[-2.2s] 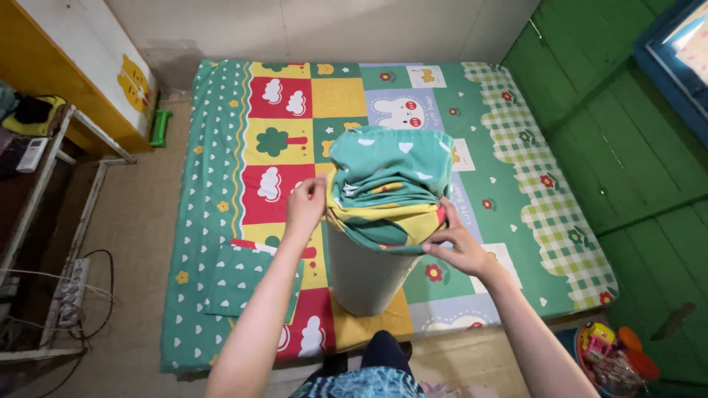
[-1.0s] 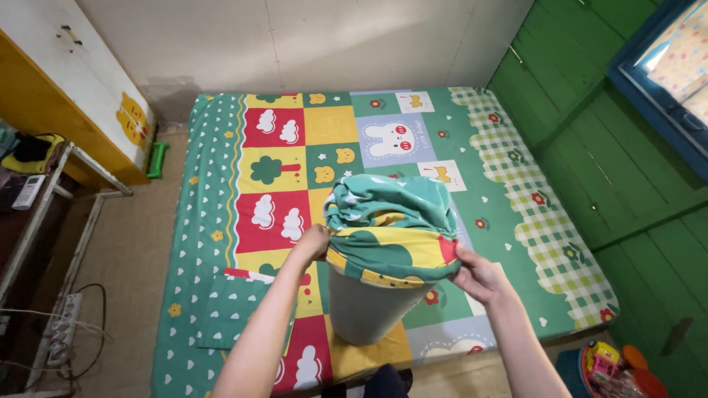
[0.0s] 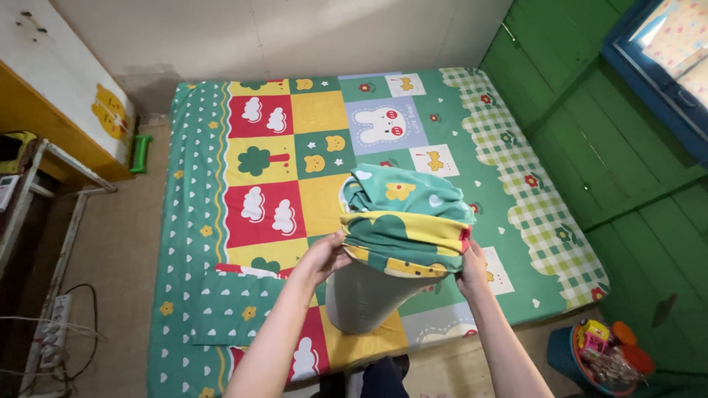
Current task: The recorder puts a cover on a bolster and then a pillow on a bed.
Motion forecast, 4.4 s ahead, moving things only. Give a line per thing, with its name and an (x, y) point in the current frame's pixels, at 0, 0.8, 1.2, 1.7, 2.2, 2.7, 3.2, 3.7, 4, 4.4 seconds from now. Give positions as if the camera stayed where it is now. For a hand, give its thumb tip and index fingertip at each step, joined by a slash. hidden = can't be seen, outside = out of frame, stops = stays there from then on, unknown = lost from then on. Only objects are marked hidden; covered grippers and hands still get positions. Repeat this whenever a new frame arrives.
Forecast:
grey cylindrical bolster: (371, 295) (366, 294) (365, 295) (361, 305) (364, 308) (358, 324) (372, 328) (357, 309) (361, 309) (365, 295)
green and yellow patterned drawstring bolster cover: (405, 221) (398, 221) (394, 220) (373, 231) (381, 232) (386, 260) (378, 298) (393, 248) (400, 246) (393, 226)
left hand: (340, 233)/(352, 236) (340, 239)/(339, 240) (345, 246)/(345, 249) (326, 265)/(327, 264) (320, 255)/(315, 228) (327, 245)/(331, 236) (329, 275)/(325, 269) (327, 250)/(329, 261) (331, 253)/(335, 267) (330, 248)/(343, 245)
right hand: (461, 240)/(458, 231) (451, 254)/(439, 246) (450, 248)/(439, 243) (427, 256)/(418, 257) (443, 249)/(436, 233) (457, 251)/(445, 249) (412, 290)/(405, 271) (447, 243)/(431, 238) (454, 266)/(441, 264) (436, 253)/(431, 246)

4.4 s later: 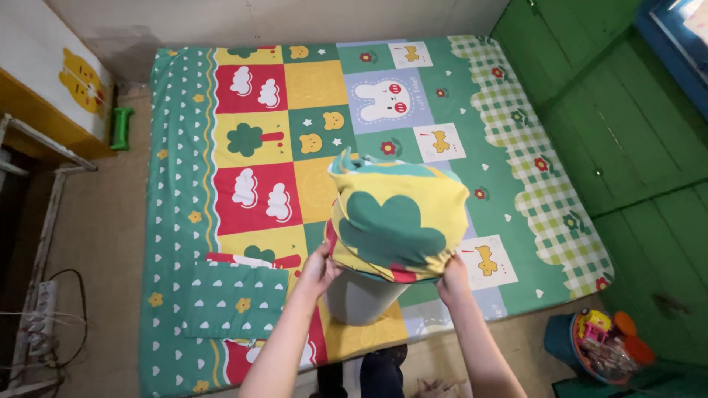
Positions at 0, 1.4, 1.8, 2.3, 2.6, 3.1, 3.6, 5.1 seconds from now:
grey cylindrical bolster: (365, 293) (356, 310) (370, 308) (372, 297) (368, 286) (366, 283) (365, 292) (367, 301)
green and yellow patterned drawstring bolster cover: (396, 219) (403, 238) (400, 225) (396, 210) (389, 199) (389, 197) (385, 205) (391, 208)
left hand: (328, 241)/(342, 239) (327, 261)/(321, 253) (341, 193)/(351, 187) (343, 198)/(342, 196) (337, 201)/(337, 196) (334, 205)/(334, 200) (325, 229)/(326, 220) (335, 218)/(335, 213)
right hand: (442, 250)/(437, 241) (406, 309)/(405, 306) (438, 257)/(430, 259) (444, 225)/(444, 211) (425, 223)/(426, 225) (422, 231)/(421, 230) (413, 257)/(416, 249) (431, 233)/(434, 229)

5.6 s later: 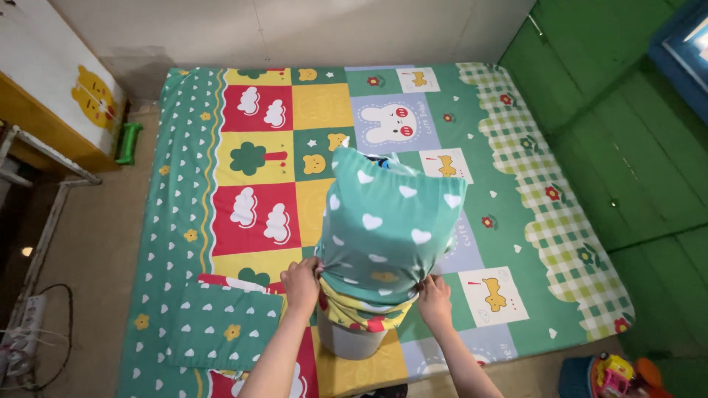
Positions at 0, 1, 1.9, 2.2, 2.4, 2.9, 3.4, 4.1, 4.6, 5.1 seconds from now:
grey cylindrical bolster: (354, 338) (391, 269) (404, 330) (409, 320) (412, 313) (388, 367) (354, 337) (367, 312) (380, 310) (374, 332)
green and yellow patterned drawstring bolster cover: (382, 241) (375, 306) (380, 370) (380, 362) (385, 354) (408, 340) (365, 326) (382, 286) (392, 294) (374, 338)
left hand: (318, 266)/(319, 265) (315, 312)/(311, 306) (336, 353)/(342, 262) (333, 350)/(348, 272) (350, 285)/(360, 246) (437, 256)/(453, 230) (385, 248)/(384, 238) (314, 263)/(322, 252) (317, 286)/(317, 285) (359, 296)/(367, 254)
right hand: (422, 288)/(422, 276) (433, 235)/(411, 244) (438, 294)/(448, 233) (428, 260)/(420, 246) (423, 253)/(422, 247) (425, 267)/(430, 259) outside (447, 308)/(439, 293) (439, 326)/(438, 315) (441, 360)/(434, 342)

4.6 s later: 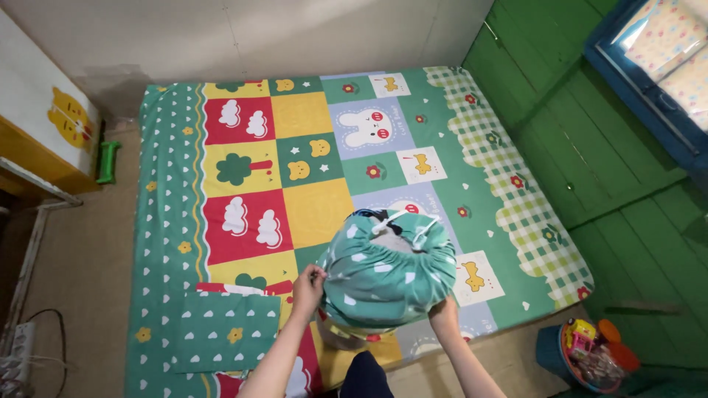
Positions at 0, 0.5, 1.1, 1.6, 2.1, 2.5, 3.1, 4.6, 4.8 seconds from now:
grey cylindrical bolster: (378, 290) (376, 304) (387, 322) (398, 328) (413, 333) (402, 324) (423, 348) (404, 327) (409, 326)
green and yellow patterned drawstring bolster cover: (387, 274) (376, 309) (390, 314) (404, 339) (421, 322) (404, 310) (420, 331) (409, 312) (412, 314)
left hand: (321, 273)/(320, 273) (366, 263)/(368, 231) (419, 271)/(405, 238) (418, 280)/(411, 265) (415, 271)/(414, 275) (398, 261)/(398, 268) (420, 306)/(427, 308) (397, 186)/(410, 250) (408, 197)/(404, 255)
right hand: (431, 299)/(429, 289) (434, 329)/(427, 315) (399, 248)/(391, 235) (409, 220)/(407, 224) (458, 180)/(456, 187) (488, 216)/(483, 215) (422, 207)/(424, 214) (413, 268)/(408, 253) (401, 283)/(400, 272)

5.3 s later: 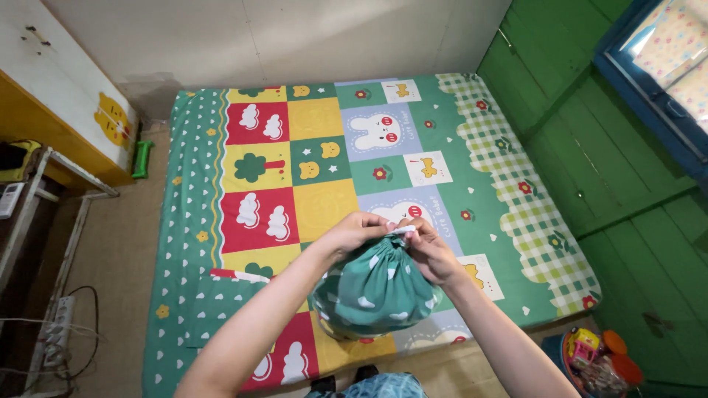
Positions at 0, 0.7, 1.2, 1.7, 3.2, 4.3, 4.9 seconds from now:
left hand: (391, 228)/(396, 232) (377, 230)/(380, 235) (374, 239)/(378, 243) (376, 255)/(382, 252) (363, 232)/(366, 230) (365, 217)/(358, 203) (360, 198)/(345, 180)
right hand: (414, 234)/(410, 234) (414, 233)/(415, 198) (421, 228)/(444, 196) (413, 216)/(404, 224) (384, 238)/(376, 232) (364, 229)/(367, 223) (362, 237)/(363, 232)

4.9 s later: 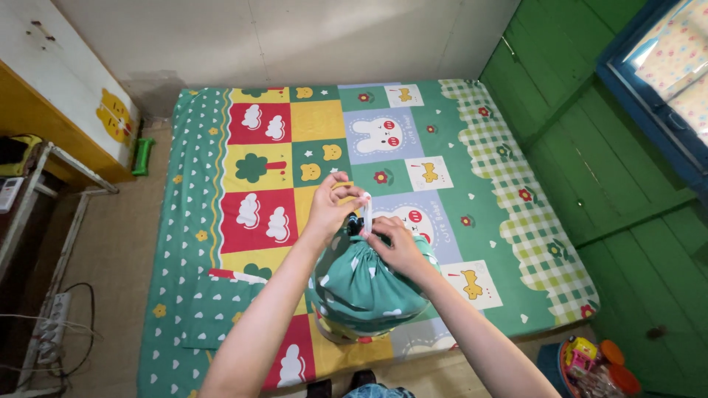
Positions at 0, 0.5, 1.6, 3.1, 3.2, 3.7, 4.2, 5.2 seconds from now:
grey cylindrical bolster: (365, 301) (365, 289) (351, 302) (355, 301) (357, 294) (360, 292) (375, 288) (385, 241)
green and yellow patterned drawstring bolster cover: (371, 285) (373, 270) (369, 231) (365, 220) (367, 222) (371, 223) (374, 224) (367, 323)
left hand: (363, 199)/(349, 181) (336, 208)/(346, 207) (314, 223)/(316, 222) (336, 302)/(325, 293) (340, 300)/(331, 292) (340, 274)/(329, 268) (335, 271)/(334, 268) (319, 220)/(327, 231)
right hand: (365, 238)/(365, 233) (448, 199)/(436, 190) (404, 246)/(406, 235) (381, 287)/(388, 277) (380, 299)/(385, 281) (377, 274)/(395, 267) (409, 263)/(406, 262) (432, 250)/(434, 246)

